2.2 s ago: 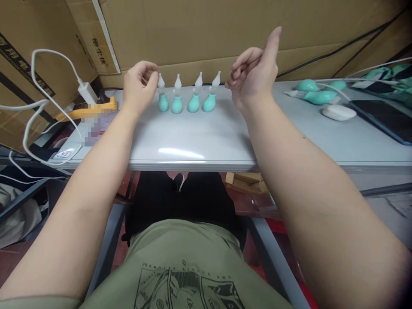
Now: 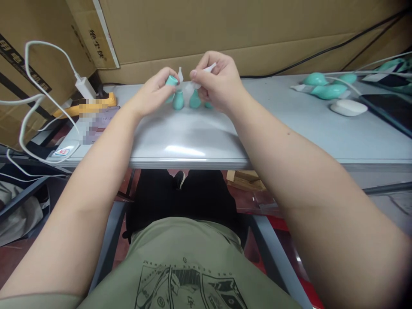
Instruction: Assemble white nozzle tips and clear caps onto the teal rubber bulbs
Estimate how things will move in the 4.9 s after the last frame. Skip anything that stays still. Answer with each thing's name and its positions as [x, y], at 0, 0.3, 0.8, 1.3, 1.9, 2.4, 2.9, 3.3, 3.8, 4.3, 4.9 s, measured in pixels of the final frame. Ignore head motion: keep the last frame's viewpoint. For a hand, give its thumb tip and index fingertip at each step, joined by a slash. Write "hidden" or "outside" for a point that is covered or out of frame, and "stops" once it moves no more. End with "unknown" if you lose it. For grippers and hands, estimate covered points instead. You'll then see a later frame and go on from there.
teal rubber bulb: [171, 83] [174, 105] [170, 109] stops
teal rubber bulb: [178, 101] [178, 101] [178, 101] [178, 101] [178, 101] [178, 101] [178, 101] [178, 101] [182, 93] [183, 71] [184, 88]
white nozzle tip: [207, 70] [198, 80] [192, 79] [183, 78] [170, 122] stops
white nozzle tip: [180, 75] [180, 75] [180, 75] [180, 75] [180, 75] [180, 75] [180, 75] [180, 75] [186, 72] [207, 46] [209, 58]
clear plastic cap: [189, 88] [186, 94] [180, 87] [178, 80] [171, 85] [175, 86] [168, 108] [165, 115] stops
clear plastic cap: [178, 86] [178, 86] [178, 86] [178, 86] [178, 86] [178, 86] [178, 86] [178, 86] [184, 82] [193, 60] [196, 78]
left hand: [172, 92]/[176, 86] [175, 109]/[178, 102] [176, 84]/[181, 82] [180, 83]/[173, 89] [180, 89]/[174, 83] [184, 91]/[174, 86] [173, 114]/[169, 105] [168, 124]/[166, 113] [179, 89]/[174, 81] [194, 75]/[184, 82] [185, 89]/[180, 85]
right hand: [176, 70]/[204, 75] [168, 86]/[190, 88] [169, 81]/[187, 81] [145, 105]/[166, 94] [165, 109]/[177, 106] [166, 90]/[184, 90] [172, 83]/[190, 82] [175, 84]/[181, 81] [175, 86]/[170, 77] [181, 61]/[189, 43] [185, 48]/[204, 58]

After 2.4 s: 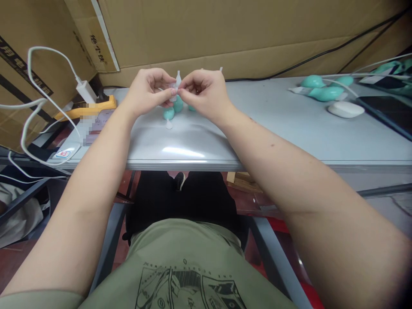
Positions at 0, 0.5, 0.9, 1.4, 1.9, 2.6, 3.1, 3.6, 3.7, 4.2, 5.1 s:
teal rubber bulb: [178, 105] [178, 105] [178, 105] [181, 96] [181, 75] [183, 92] [179, 106] stops
teal rubber bulb: [192, 108] [192, 108] [192, 108] [192, 108] [192, 108] [192, 108] [192, 108] [192, 108] [192, 108] [192, 108] [194, 93]
white nozzle tip: [178, 78] [178, 78] [178, 78] [185, 76] [204, 51] [206, 63] [198, 67] [191, 71] [195, 77] [190, 117] [206, 112]
white nozzle tip: [201, 76] [201, 76] [201, 76] [201, 76] [201, 76] [201, 76] [201, 76] [201, 76] [201, 76] [201, 76] [205, 68]
clear plastic cap: [174, 89] [168, 111] [164, 117] stops
clear plastic cap: [178, 89] [178, 89] [178, 89] [183, 85] [191, 64] [194, 82] [184, 93] [175, 82] [174, 85] [179, 110] [177, 116]
clear plastic cap: hidden hidden hidden hidden [196, 89] [196, 89] [196, 89] [196, 89] [196, 89] [196, 89] [200, 79]
left hand: [183, 94]/[173, 89] [172, 116]/[168, 108] [167, 126]/[166, 115] [178, 92]/[173, 84] [192, 79]/[183, 85] [184, 92]/[179, 88] [181, 103]/[186, 91] [184, 85]/[178, 90] [183, 91]/[177, 90] [180, 114]/[184, 110] [187, 104]/[189, 95]
right hand: [165, 93]/[183, 93] [171, 87]/[189, 86] [174, 87]/[180, 84] [174, 89]/[169, 80] [180, 65]/[188, 48] [183, 53]/[202, 62] [177, 101]/[186, 86] [183, 82]/[189, 76] [185, 91]/[192, 85] [192, 118]/[195, 112] [187, 84]/[207, 71]

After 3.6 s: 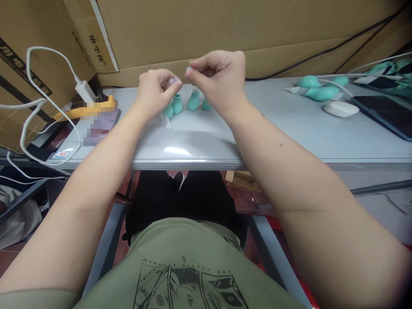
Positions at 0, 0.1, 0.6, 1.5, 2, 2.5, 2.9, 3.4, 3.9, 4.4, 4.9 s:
teal rubber bulb: [193, 102] [193, 102] [193, 102] [194, 94] [190, 87] [184, 87] [195, 97] [199, 107] [204, 105] [192, 104] [192, 104]
white nozzle tip: [191, 71] [194, 77] [190, 117] [205, 111] stops
white nozzle tip: hidden hidden [199, 77] [204, 69] [211, 64] [227, 48] [225, 55] [212, 69] [226, 56] [224, 59] [207, 71]
clear plastic cap: [174, 82] [173, 85] [179, 111] [177, 116] [176, 119] stops
clear plastic cap: [195, 90] [195, 90] [195, 90] [199, 79] [199, 75] [219, 57] [208, 71] [200, 86] [210, 74] [209, 77] [198, 81]
left hand: [184, 86]/[178, 90] [182, 91]/[177, 90] [180, 114]/[183, 111] [186, 105]/[188, 95] [200, 88]/[195, 99] [191, 89]/[191, 92] [197, 98]/[197, 98] [193, 110]/[197, 106] [199, 114]/[206, 111] [192, 103]/[194, 100] [200, 93]/[205, 86]
right hand: [182, 82]/[189, 76] [184, 91]/[191, 85] [191, 117]/[194, 112] [186, 85]/[206, 72] [184, 62]/[203, 71] [215, 30]/[224, 48] [193, 52]/[216, 61] [184, 67]/[204, 74] [196, 53]/[219, 62] [195, 58]/[216, 64] [183, 80]/[200, 76]

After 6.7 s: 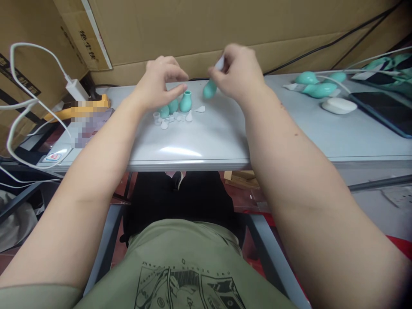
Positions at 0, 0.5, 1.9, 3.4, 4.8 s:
teal rubber bulb: [210, 89] [189, 73] [197, 102] stops
white nozzle tip: [220, 63] [213, 50] [210, 65] [188, 89] hidden
clear plastic cap: [215, 76] [200, 62] [196, 70] [179, 88] [179, 79]
left hand: [185, 91]/[189, 87] [203, 82]/[196, 89] [206, 83]/[204, 85] [183, 97]/[177, 99] [188, 97]/[176, 96]
right hand: [201, 75]/[224, 68] [185, 39]/[203, 56] [184, 82]/[198, 75] [182, 101]/[191, 96] [174, 98]/[192, 89]

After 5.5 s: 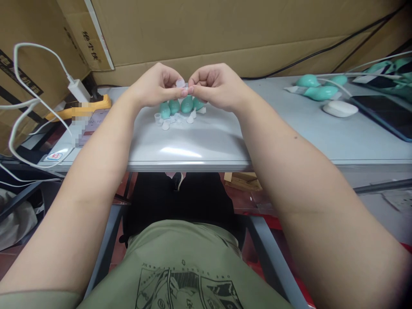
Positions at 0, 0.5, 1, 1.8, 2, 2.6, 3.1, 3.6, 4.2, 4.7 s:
white nozzle tip: [190, 119] [190, 119] [190, 119] [189, 86] [188, 84] [189, 77] [189, 80] [190, 71] [190, 71] [188, 75]
white nozzle tip: [190, 88] [192, 102] [193, 115] [197, 115] stops
clear plastic cap: [182, 86] [177, 87] [180, 103] [191, 115] stops
left hand: [191, 100]/[180, 101] [184, 100]/[180, 99] [180, 110]/[181, 105] [200, 98]/[201, 92] [199, 81]/[194, 74] [192, 79]/[183, 73] [198, 81]/[185, 76] [188, 73]/[184, 69] [189, 73]/[182, 68] [189, 73]/[183, 74]
right hand: [178, 102]/[193, 94] [193, 103]/[199, 94] [190, 116]/[195, 114] [186, 93]/[192, 86] [186, 88]/[191, 74] [182, 82]/[189, 79] [186, 82]/[189, 79] [183, 76]/[193, 71] [183, 73]/[195, 72] [186, 75]/[195, 75]

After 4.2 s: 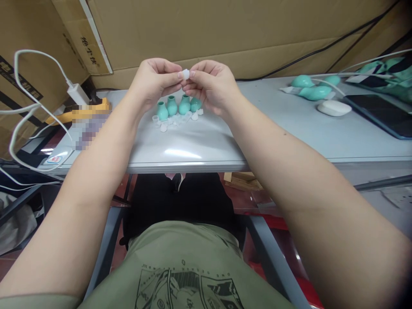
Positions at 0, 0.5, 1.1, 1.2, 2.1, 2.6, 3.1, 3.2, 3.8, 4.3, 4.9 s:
white nozzle tip: [185, 75] [184, 78] [180, 111] [180, 118] stops
white nozzle tip: [194, 116] [194, 116] [194, 116] [194, 116] [185, 83] [186, 80] [184, 74] [185, 74] [185, 75] [184, 77] [180, 99]
left hand: [185, 76]/[178, 72] [185, 76]/[179, 78] [174, 104]/[180, 103] [175, 104]/[180, 101] [198, 86]/[195, 82] [185, 78]/[184, 77] [184, 74]/[180, 72] [184, 75]/[180, 72] [184, 74]/[180, 72] [185, 77]/[180, 76] [183, 91]/[178, 97]
right hand: [179, 76]/[191, 75] [183, 78]/[191, 78] [189, 111]/[189, 111] [191, 114]/[192, 113] [181, 84]/[189, 83] [183, 82]/[188, 77] [177, 75]/[188, 76] [177, 73]/[187, 76] [179, 70]/[188, 73] [178, 72]/[192, 74] [190, 99]/[185, 97]

